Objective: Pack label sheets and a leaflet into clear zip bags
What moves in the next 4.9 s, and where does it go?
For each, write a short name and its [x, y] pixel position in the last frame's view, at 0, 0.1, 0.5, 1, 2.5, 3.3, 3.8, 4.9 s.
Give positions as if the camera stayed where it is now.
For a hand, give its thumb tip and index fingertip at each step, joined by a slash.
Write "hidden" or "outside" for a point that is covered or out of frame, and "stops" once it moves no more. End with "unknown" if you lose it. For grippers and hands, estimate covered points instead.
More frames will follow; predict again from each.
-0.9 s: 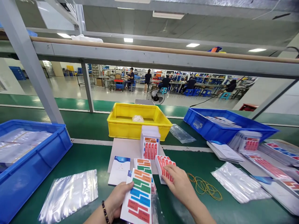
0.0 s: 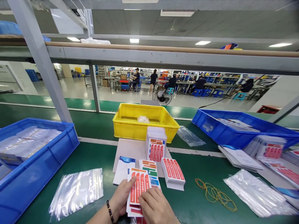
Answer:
red label sheet: [139, 187] [139, 189] [142, 196] [155, 167] [148, 213] [149, 223] outside hidden
clear zip bag: [163, 212] [163, 212] [163, 212] [147, 206] [148, 209] [149, 217] [148, 220] hidden
clear zip bag: [77, 192] [77, 192] [77, 192] [77, 192] [77, 192] [77, 192] [81, 187] [136, 204]
left hand: [137, 177]/[144, 181] [141, 183]/[145, 183] [144, 190]/[146, 189] [140, 198]/[143, 201] [144, 192]/[140, 192] [144, 196]/[144, 193] [94, 184]/[86, 195] [145, 185]/[140, 195]
right hand: [142, 204]/[137, 202] [142, 203]/[139, 202] [153, 177]/[151, 176] [167, 165]/[167, 164] [151, 194]/[147, 184] [150, 203]/[151, 208] [153, 185]/[153, 190] [140, 197]/[137, 193]

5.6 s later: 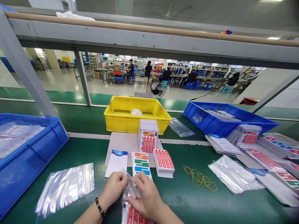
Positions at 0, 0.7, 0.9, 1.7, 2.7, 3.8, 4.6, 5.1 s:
clear zip bag: [131, 198] [130, 205] [128, 210] [126, 223] stops
white and blue leaflet: [117, 163] [117, 163] [116, 165] [133, 179] [131, 191] hidden hidden hidden
multicolour label sheet: [142, 166] [142, 166] [142, 166] [145, 171] [145, 161] [132, 191] [131, 187] [131, 164]
red label sheet: [164, 159] [164, 159] [164, 159] [164, 159] [164, 159] [160, 157] [145, 165] [129, 185]
left hand: [130, 178]/[124, 186] [126, 194]/[126, 200] [130, 205]/[132, 213] [128, 178]/[132, 175] [131, 188]/[136, 186] [133, 175]/[135, 179] [127, 168]/[134, 173] [132, 178]/[136, 175]
right hand: [131, 190]/[130, 181] [138, 182]/[141, 191] [126, 176]/[122, 173] [144, 164]/[142, 164] [151, 146]/[148, 144] [158, 163]/[162, 164] [151, 172]/[145, 168] [130, 200]/[131, 186]

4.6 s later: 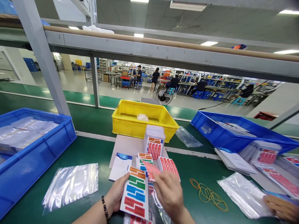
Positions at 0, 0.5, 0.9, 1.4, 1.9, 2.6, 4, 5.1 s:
clear zip bag: [152, 215] [152, 215] [152, 215] [140, 214] [141, 217] [141, 211] [140, 214] hidden
multicolour label sheet: [136, 192] [137, 169] [150, 163] [154, 159] [149, 165] hidden hidden hidden
red label sheet: [152, 170] [135, 189] [145, 182] [147, 177] [146, 184] [140, 215] [138, 220] hidden
clear zip bag: [71, 185] [71, 185] [71, 185] [71, 185] [71, 185] [71, 185] [72, 186] [133, 205]
left hand: [132, 172]/[139, 178] [138, 182]/[141, 180] [140, 188]/[140, 190] [139, 191]/[136, 194] [138, 193]/[137, 197] [141, 192]/[136, 188] [103, 171]/[106, 176] [139, 181]/[136, 191]
right hand: [158, 179]/[152, 174] [136, 204]/[136, 191] [155, 170]/[157, 171] [158, 168]/[159, 168] [155, 170]/[157, 171] [147, 196]/[141, 187] [149, 177]/[149, 183] [139, 190]/[133, 180]

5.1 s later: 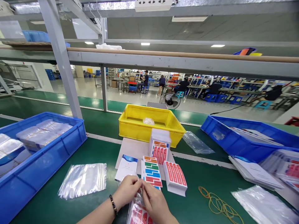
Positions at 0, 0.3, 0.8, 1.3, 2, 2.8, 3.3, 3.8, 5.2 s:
clear zip bag: [137, 204] [135, 201] [134, 204] [138, 199] [140, 211] [157, 207] stops
white and blue leaflet: [127, 168] [127, 168] [127, 168] [127, 168] [126, 169] [140, 183] [141, 194] hidden hidden
multicolour label sheet: [152, 172] [152, 172] [152, 172] [152, 172] [152, 172] [150, 171] [151, 167] [144, 195] [140, 191]
red label sheet: [176, 174] [176, 174] [176, 174] [176, 174] [176, 174] [176, 174] [176, 174] [176, 174] [158, 168]
left hand: [143, 181]/[140, 191] [144, 185]/[139, 193] [142, 189]/[136, 196] [136, 176]/[136, 183] [138, 209]/[139, 215] [135, 175]/[142, 176] [141, 189]/[145, 189] [139, 176]/[148, 185] [138, 173]/[145, 179]
right hand: [143, 190]/[137, 180] [142, 189]/[141, 195] [143, 187]/[145, 199] [145, 188]/[140, 191] [136, 180]/[131, 178] [151, 166]/[147, 166] [155, 156]/[153, 158] [147, 170]/[146, 175] [163, 178]/[157, 170]

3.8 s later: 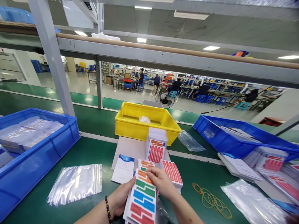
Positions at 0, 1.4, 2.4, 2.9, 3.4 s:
clear zip bag: [162, 213] [162, 213] [144, 212] [145, 216] [144, 209]
multicolour label sheet: [143, 197] [138, 193] [161, 159] [150, 166] hidden
red label sheet: [171, 172] [157, 170] [152, 170] [147, 186] [142, 216]
left hand: [137, 177]/[146, 186] [136, 175]/[142, 180] [142, 198]/[142, 198] [141, 193]/[140, 197] [143, 191]/[140, 188]
right hand: [145, 171]/[145, 176] [162, 179]/[155, 171] [162, 168]/[163, 168] [155, 173]/[155, 171] [147, 197]/[144, 194]

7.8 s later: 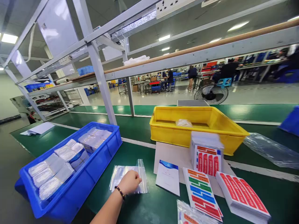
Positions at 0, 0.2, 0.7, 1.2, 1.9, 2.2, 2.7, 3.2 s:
clear zip bag: [131, 177] [164, 199] [196, 214] [187, 206] [183, 207] [193, 215] [196, 219] outside
left hand: [140, 180]/[140, 185] [164, 196]/[165, 204] [186, 213]/[177, 215] [180, 208]/[179, 214] [191, 198]/[187, 206] [186, 201]/[182, 206] [187, 201]/[189, 204] [183, 221]/outside

